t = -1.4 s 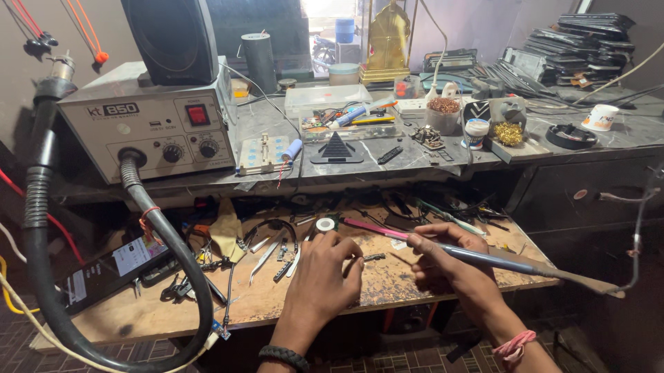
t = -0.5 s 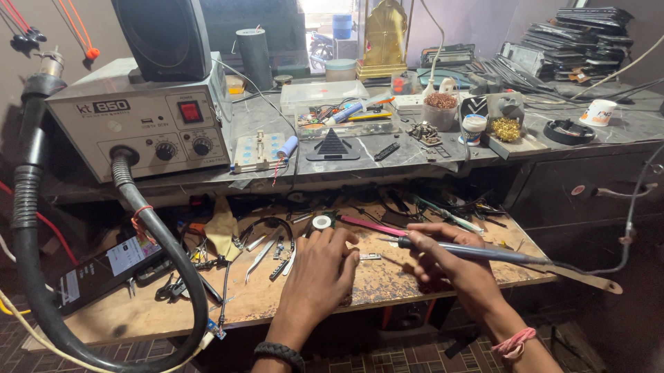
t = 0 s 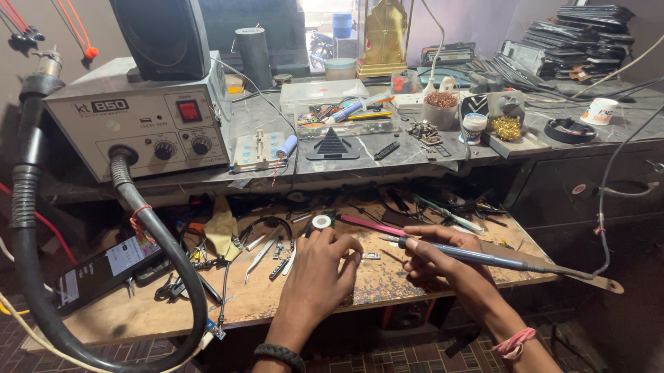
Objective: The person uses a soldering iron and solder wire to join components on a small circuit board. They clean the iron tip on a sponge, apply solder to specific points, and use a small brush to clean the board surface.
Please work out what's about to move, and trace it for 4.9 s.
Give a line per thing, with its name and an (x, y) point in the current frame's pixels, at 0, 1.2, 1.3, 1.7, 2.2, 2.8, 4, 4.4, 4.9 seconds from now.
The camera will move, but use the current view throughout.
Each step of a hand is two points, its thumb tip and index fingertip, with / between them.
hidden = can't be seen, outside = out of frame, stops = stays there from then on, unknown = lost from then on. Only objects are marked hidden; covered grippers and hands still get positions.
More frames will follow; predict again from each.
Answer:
blue-grey soldering iron: (469, 256) (460, 262) (461, 262) (462, 259) (455, 261) (453, 264) (475, 253) stops
left hand: (357, 256)/(356, 257) (360, 257)/(354, 259) (359, 258)/(353, 260) (349, 257)/(354, 254) (353, 260)/(353, 254) (352, 260)/(352, 258) (352, 259)/(363, 246) (364, 264)/(354, 265) (356, 257)/(361, 237)
right hand: (414, 242)/(405, 232) (403, 264)/(402, 258) (402, 263)/(404, 259) (405, 257)/(407, 254) (396, 264)/(396, 255) (395, 266)/(394, 256) (416, 241)/(421, 242) stops

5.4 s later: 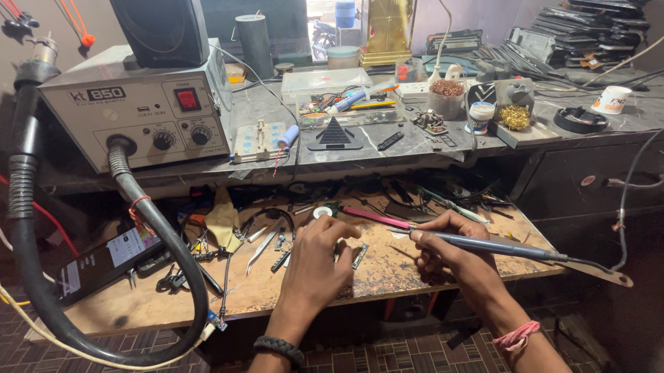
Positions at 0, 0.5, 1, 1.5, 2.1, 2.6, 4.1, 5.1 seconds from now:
blue-grey soldering iron: (480, 246) (470, 245) (460, 249) (457, 252) (456, 254) (456, 253) (455, 255) (455, 260)
left hand: (345, 245)/(354, 240) (355, 253)/(359, 238) (358, 263)/(361, 245) stops
right hand: (415, 235)/(422, 235) (411, 245)/(415, 244) (404, 250)/(402, 242) (403, 255)/(399, 246) (401, 259)/(397, 248) (399, 258)/(397, 249) (402, 262)/(397, 248) (399, 264)/(395, 252)

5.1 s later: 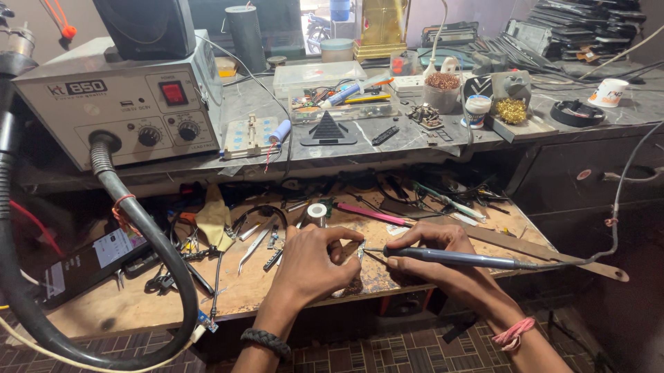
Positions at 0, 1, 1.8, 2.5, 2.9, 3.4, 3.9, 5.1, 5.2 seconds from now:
blue-grey soldering iron: (450, 257) (457, 246) stops
right hand: (393, 262)/(389, 249) (404, 244)/(399, 236) (401, 257)/(393, 246) stops

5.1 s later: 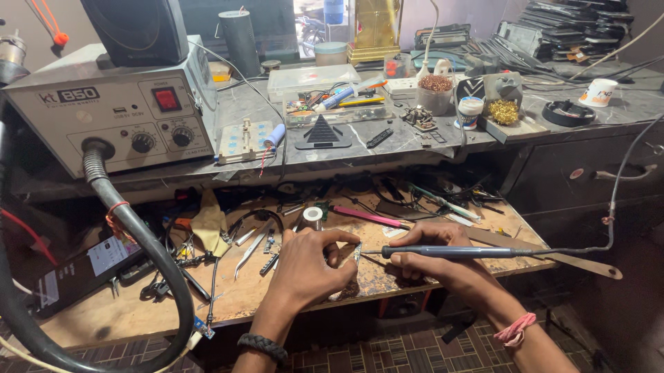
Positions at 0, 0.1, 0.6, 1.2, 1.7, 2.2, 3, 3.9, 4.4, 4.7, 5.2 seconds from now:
blue-grey soldering iron: (448, 252) (449, 251) (447, 251) (448, 252) (462, 246) (563, 162) (541, 62) (551, 64) stops
teal and white toothbrush: (444, 202) (444, 202) (444, 202) (444, 202) (444, 202) (444, 202) (444, 202) (444, 202) (436, 191) (439, 212) (405, 229)
left hand: (351, 264)/(355, 246) (351, 263)/(355, 245) (351, 264)/(355, 245) (350, 265)/(354, 246) (348, 264)/(354, 245) (351, 265)/(355, 247) (349, 266)/(354, 246) (349, 267)/(352, 251) (348, 265)/(356, 236) (340, 253)/(348, 242) (345, 268)/(365, 259)
right hand: (399, 256)/(392, 247) (399, 255)/(392, 248) (395, 255)/(390, 247) (396, 256)/(392, 248) (404, 247)/(402, 241) (534, 165)/(504, 142) (522, 78)/(518, 81) (467, 178)/(471, 173) (447, 197)/(450, 189) (453, 233)/(456, 217) (409, 238)/(408, 237)

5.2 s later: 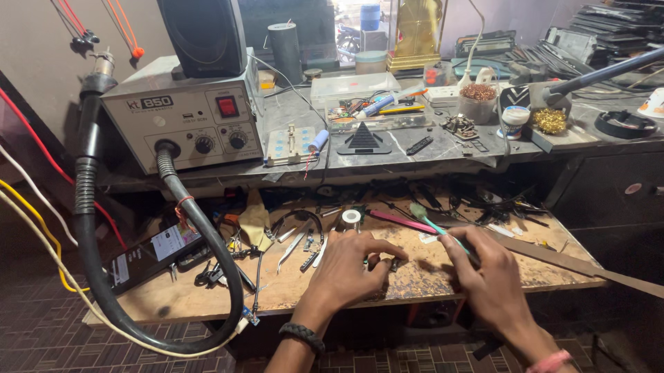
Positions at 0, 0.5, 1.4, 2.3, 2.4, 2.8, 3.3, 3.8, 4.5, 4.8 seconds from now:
teal and white toothbrush: (443, 232) (439, 236) (449, 225) (443, 251) (439, 263) (420, 265) (415, 265) (413, 274) stops
left hand: (382, 266)/(401, 259) (389, 248)/(388, 246) (367, 249)/(379, 240) (394, 257)/(391, 254) (396, 255)/(393, 250) (394, 260)/(394, 251) stops
right hand: (446, 242)/(444, 241) (444, 247)/(438, 240) (457, 237)/(445, 230) (449, 263)/(444, 242) (443, 275)/(439, 254) (425, 278)/(423, 258) (419, 282)/(415, 264) (418, 299)/(411, 272) stops

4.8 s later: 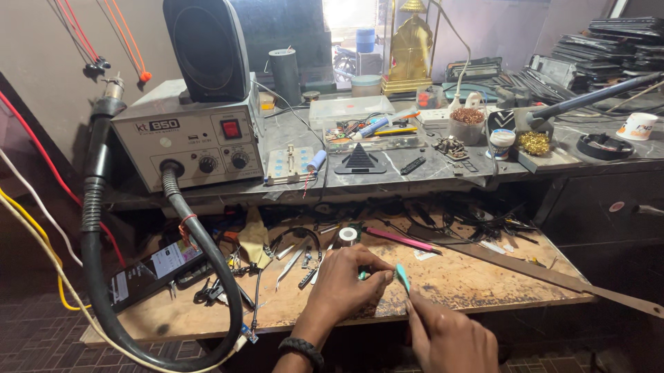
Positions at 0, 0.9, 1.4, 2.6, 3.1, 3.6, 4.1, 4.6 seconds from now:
small narrow circuit board: (395, 273) (393, 274) (393, 275) (395, 272) (395, 273) (396, 273) (387, 256) (377, 246)
teal and white toothbrush: (408, 290) (404, 290) (403, 291) (412, 285) (410, 288) (432, 283) (440, 259) (436, 274)
left hand: (389, 277)/(389, 267) (389, 277)/(389, 267) (387, 276)/(388, 267) (390, 273)/(386, 265) (391, 275)/(380, 270) (393, 274)/(385, 262) (382, 257)/(377, 259) (368, 246)/(369, 243)
right hand: (412, 313)/(409, 288) (407, 310)/(406, 288) (407, 317)/(407, 293) (414, 304)/(414, 284) (408, 306)/(409, 286) (437, 292)/(436, 281) (449, 273)/(444, 270) (440, 285)/(440, 274)

